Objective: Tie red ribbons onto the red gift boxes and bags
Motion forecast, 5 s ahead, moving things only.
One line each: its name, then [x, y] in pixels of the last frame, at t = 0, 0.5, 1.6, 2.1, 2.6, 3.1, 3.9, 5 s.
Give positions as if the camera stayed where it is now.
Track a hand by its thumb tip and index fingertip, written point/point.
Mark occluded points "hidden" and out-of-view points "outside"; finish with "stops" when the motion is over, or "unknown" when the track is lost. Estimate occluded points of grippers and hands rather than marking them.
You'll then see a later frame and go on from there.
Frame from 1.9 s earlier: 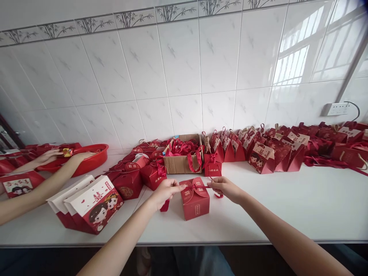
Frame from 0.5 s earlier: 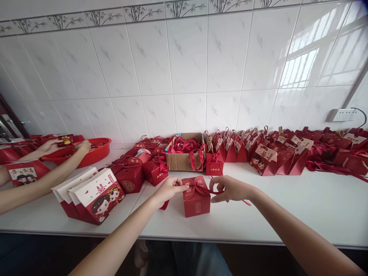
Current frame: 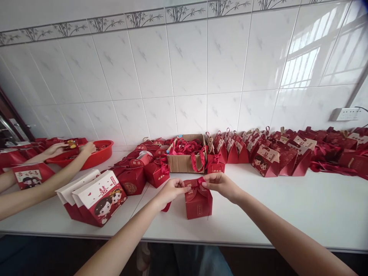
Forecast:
red gift box with picture panel: [198, 200] [199, 200] [199, 200] [197, 202] [198, 203] [199, 202] [197, 206] [199, 209]
red satin ribbon: [200, 185] [198, 184] [198, 180] [198, 182] [197, 184] [197, 185] [197, 187] [198, 192]
left hand: [195, 187]/[183, 189] [195, 187]/[183, 189] [195, 173]/[201, 175] [192, 176]/[192, 175] [193, 185]/[192, 183] [192, 184]/[193, 185] [197, 191]/[196, 188] [191, 189]/[194, 189]
right hand: [202, 184]/[199, 187] [198, 179]/[193, 180] [195, 183]/[194, 187] [194, 181]/[197, 188] [196, 181]/[196, 181] [197, 184]/[196, 186] [197, 185]/[195, 190] [208, 190]/[208, 187]

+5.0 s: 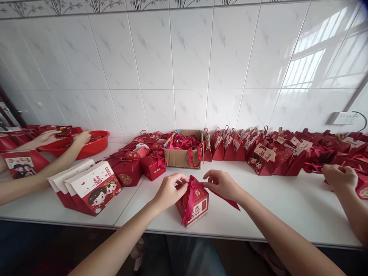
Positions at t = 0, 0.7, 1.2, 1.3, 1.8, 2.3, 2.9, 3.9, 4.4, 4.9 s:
left hand: [186, 183]/[189, 184] [183, 185]/[188, 183] [182, 182]/[190, 180] [185, 179]/[188, 180] [186, 177]/[184, 181] [184, 177]/[181, 181] [190, 180]/[191, 184] [189, 180]/[183, 187] [187, 178]/[182, 184] [193, 180]/[187, 184]
right hand: [203, 186]/[204, 183] [196, 183]/[189, 187] [200, 189]/[186, 195] [200, 189]/[186, 196] [199, 193]/[184, 197] [199, 184]/[195, 181] [198, 182]/[196, 182] [198, 185]/[195, 184] [200, 189]/[186, 190] [198, 182]/[193, 180]

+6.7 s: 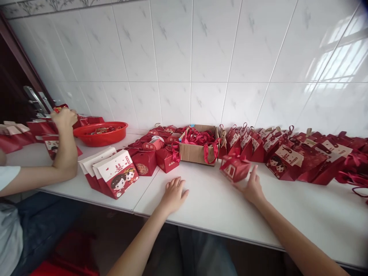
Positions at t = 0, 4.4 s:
red gift box with picture panel: [235, 169] [247, 159]
red satin ribbon: [236, 158] [248, 150]
left hand: [187, 191]/[186, 184] [177, 173]/[181, 182]
right hand: [231, 181]/[254, 165] [250, 219]/[247, 201]

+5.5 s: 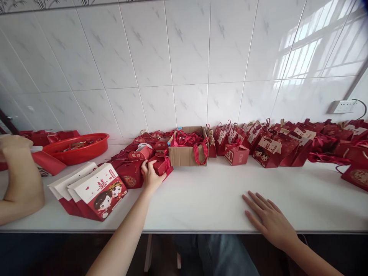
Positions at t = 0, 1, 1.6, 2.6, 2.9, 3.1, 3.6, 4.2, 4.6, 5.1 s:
red gift box with gold lettering: [160, 166] [200, 185] [205, 171] stops
red satin ribbon: [166, 160] [210, 189] [225, 159] [232, 173] [234, 173] [235, 173] [232, 171] stops
left hand: [164, 173]/[157, 162] [197, 201]/[197, 179] [203, 188]/[200, 168] [203, 188]/[201, 167] [204, 188]/[201, 167] [203, 189]/[201, 167] [203, 187]/[202, 166] [203, 187]/[201, 166] [203, 187]/[202, 166] [195, 167]/[202, 166]
right hand: [247, 214]/[242, 196] [199, 168]/[198, 166] [235, 123]/[235, 118] [225, 153]/[237, 157] [226, 153]/[237, 157] [226, 152]/[238, 157] [225, 153]/[234, 157] [224, 155]/[228, 161] [227, 156]/[229, 161] [223, 156]/[229, 163]

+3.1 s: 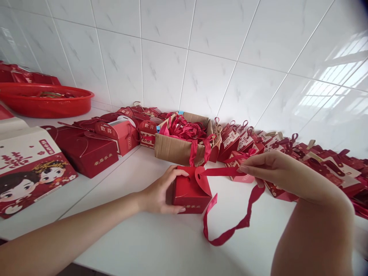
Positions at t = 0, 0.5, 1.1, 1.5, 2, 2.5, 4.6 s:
red satin ribbon: [246, 219] [245, 218] [246, 223] [247, 224] [248, 225] [252, 228] [245, 203]
left hand: [183, 211]/[189, 177] [183, 210]/[191, 177] [183, 210]/[191, 176] [183, 210]/[191, 177] [179, 179]/[192, 175] [192, 174]/[196, 174] [192, 179]/[193, 168]
right hand: [239, 170]/[256, 185] [239, 173]/[252, 185] [238, 178]/[238, 188] [241, 183]/[241, 190] [235, 180]/[239, 194] [233, 183]/[245, 200] [303, 125]/[292, 125]

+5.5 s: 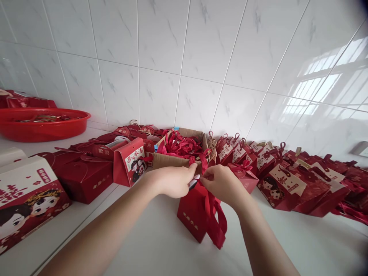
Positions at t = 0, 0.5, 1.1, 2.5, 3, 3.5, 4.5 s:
red gift box with gold lettering: [197, 212] [197, 213] [197, 213] [178, 204] [187, 224] [194, 215] [205, 219]
red satin ribbon: [216, 217] [215, 217] [215, 217] [166, 169] [171, 174] [183, 159] [220, 153]
left hand: [193, 187]/[196, 167] [189, 185]/[190, 190] [190, 177]/[190, 182] [135, 114]/[132, 111] [141, 110]/[139, 98] [176, 102]/[191, 100] [224, 142]/[219, 148]
right hand: [204, 181]/[204, 186] [202, 183]/[202, 188] [203, 182]/[201, 187] [207, 174]/[219, 189] [229, 149]/[214, 162] [238, 146]/[222, 140] [212, 158]/[205, 157]

